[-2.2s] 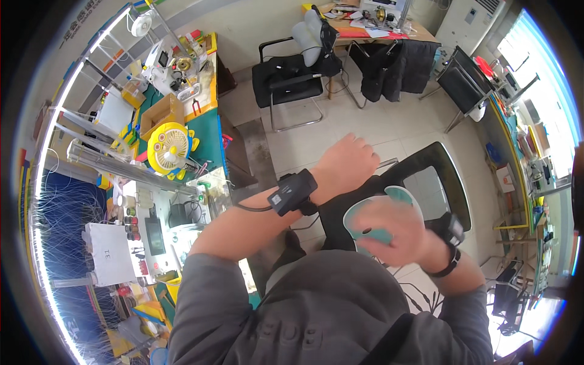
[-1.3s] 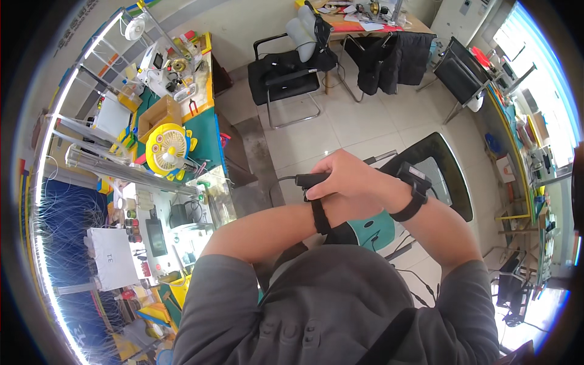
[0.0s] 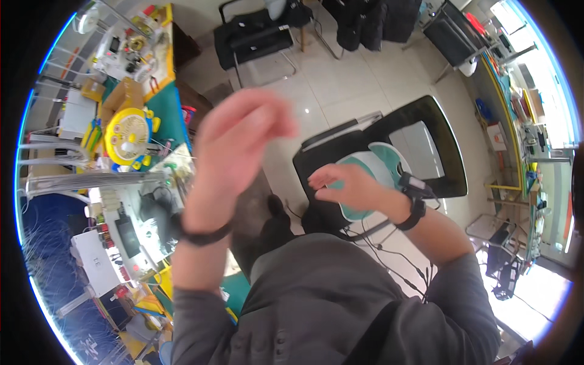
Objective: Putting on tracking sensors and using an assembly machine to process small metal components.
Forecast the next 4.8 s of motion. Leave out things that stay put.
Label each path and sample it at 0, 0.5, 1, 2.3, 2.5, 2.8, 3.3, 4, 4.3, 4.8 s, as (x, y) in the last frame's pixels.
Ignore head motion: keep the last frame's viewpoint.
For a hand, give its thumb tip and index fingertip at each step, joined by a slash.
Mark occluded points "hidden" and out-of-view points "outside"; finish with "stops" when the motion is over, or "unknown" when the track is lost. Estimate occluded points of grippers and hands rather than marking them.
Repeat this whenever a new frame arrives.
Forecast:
left hand: (251, 117)/(277, 111) (156, 302)/(156, 292) (180, 329)/(177, 319) (325, 273)/(327, 270) (351, 247)/(353, 247) (371, 223)/(372, 221) (332, 242)/(331, 240) (275, 260)/(272, 258) (277, 262)/(275, 259) (270, 263)/(268, 262)
right hand: (328, 188)/(323, 171) (389, 246)/(397, 245) (413, 163)/(411, 163) (299, 144)/(298, 144) (318, 122)/(319, 120) (323, 136)/(326, 135) (285, 134)/(288, 134) (142, 98)/(140, 98) (150, 106)/(149, 107) (198, 128)/(197, 123)

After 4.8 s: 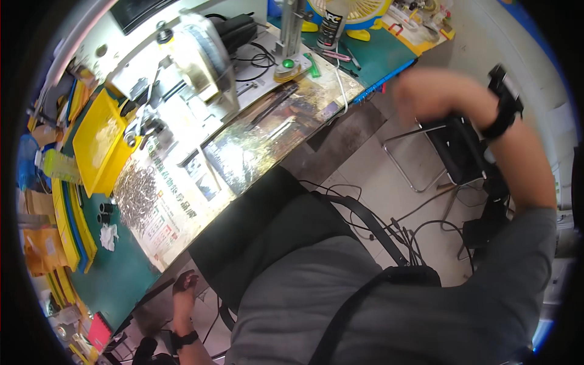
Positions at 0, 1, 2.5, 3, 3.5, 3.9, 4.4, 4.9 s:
black cable: (388, 228) (418, 226) (494, 81) (442, 43) (356, 193) stops
left hand: (194, 279)/(193, 272) (218, 282)/(222, 278) (126, 332)/(135, 333) (172, 290)/(163, 286) (212, 272)/(207, 265) (211, 270)/(210, 268) (211, 263)/(208, 258) (221, 261)/(214, 250)
right hand: (412, 116)/(415, 111) (413, 234)/(413, 227) (498, 94)/(493, 97) (453, 42)/(452, 40) outside outside outside outside

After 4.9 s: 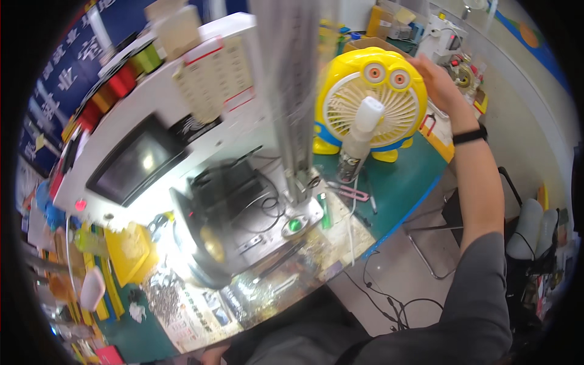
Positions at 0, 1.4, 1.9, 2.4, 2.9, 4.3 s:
left hand: (232, 336)/(228, 326) (177, 336)/(175, 332) (182, 335)/(181, 330) (202, 321)/(208, 322) (168, 290)/(164, 286) (183, 275)/(182, 276)
right hand: (420, 57)/(402, 63) (217, 323)/(204, 310) (237, 334)/(232, 333) (212, 332)/(210, 332) (189, 274)/(192, 274) (178, 262)/(183, 260)

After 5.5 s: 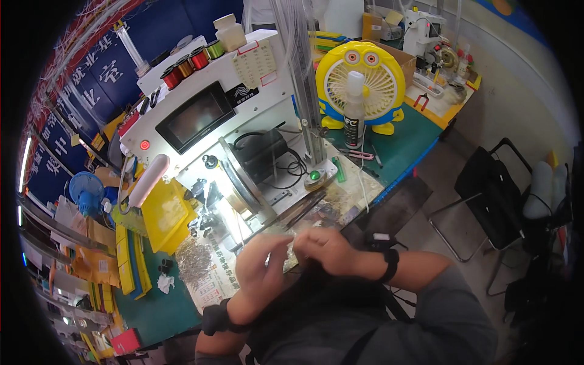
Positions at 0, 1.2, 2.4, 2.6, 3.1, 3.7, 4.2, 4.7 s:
left hand: (284, 248)/(288, 237) (281, 320)/(295, 312) (286, 315)/(294, 310) (286, 317)/(294, 313) (326, 320)/(333, 316) (387, 326)/(396, 327) (383, 319)/(390, 315) (341, 321)/(349, 320)
right hand: (297, 235)/(294, 240) (419, 324)/(418, 319) (426, 327)/(432, 322) (427, 317)/(438, 308) (439, 273)/(442, 266) (400, 271)/(405, 265) (413, 295)/(412, 289) (417, 328)/(418, 317)

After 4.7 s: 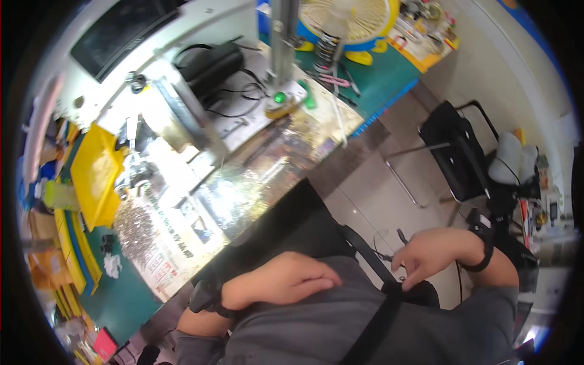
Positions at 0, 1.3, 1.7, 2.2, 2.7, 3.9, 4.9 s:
black cable: (381, 255) hidden hidden hidden hidden (336, 209) (423, 144)
left hand: (327, 286)/(334, 282) outside outside outside outside (218, 312)/(210, 308) (183, 326)/(193, 325)
right hand: (408, 286)/(406, 272) outside outside outside outside (326, 207)/(330, 207) (422, 153)/(423, 148)

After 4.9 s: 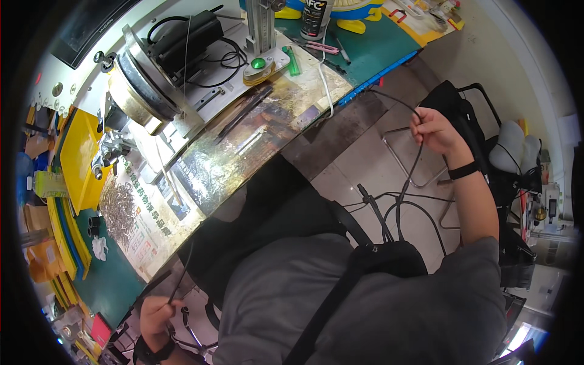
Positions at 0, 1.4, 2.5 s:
black cable: (417, 117) (344, 198) hidden
left hand: (168, 307)/(178, 306) (218, 275)/(215, 257) (174, 251)/(170, 241)
right hand: (417, 127)/(418, 122) (391, 285)/(394, 275) (264, 14)/(192, 20)

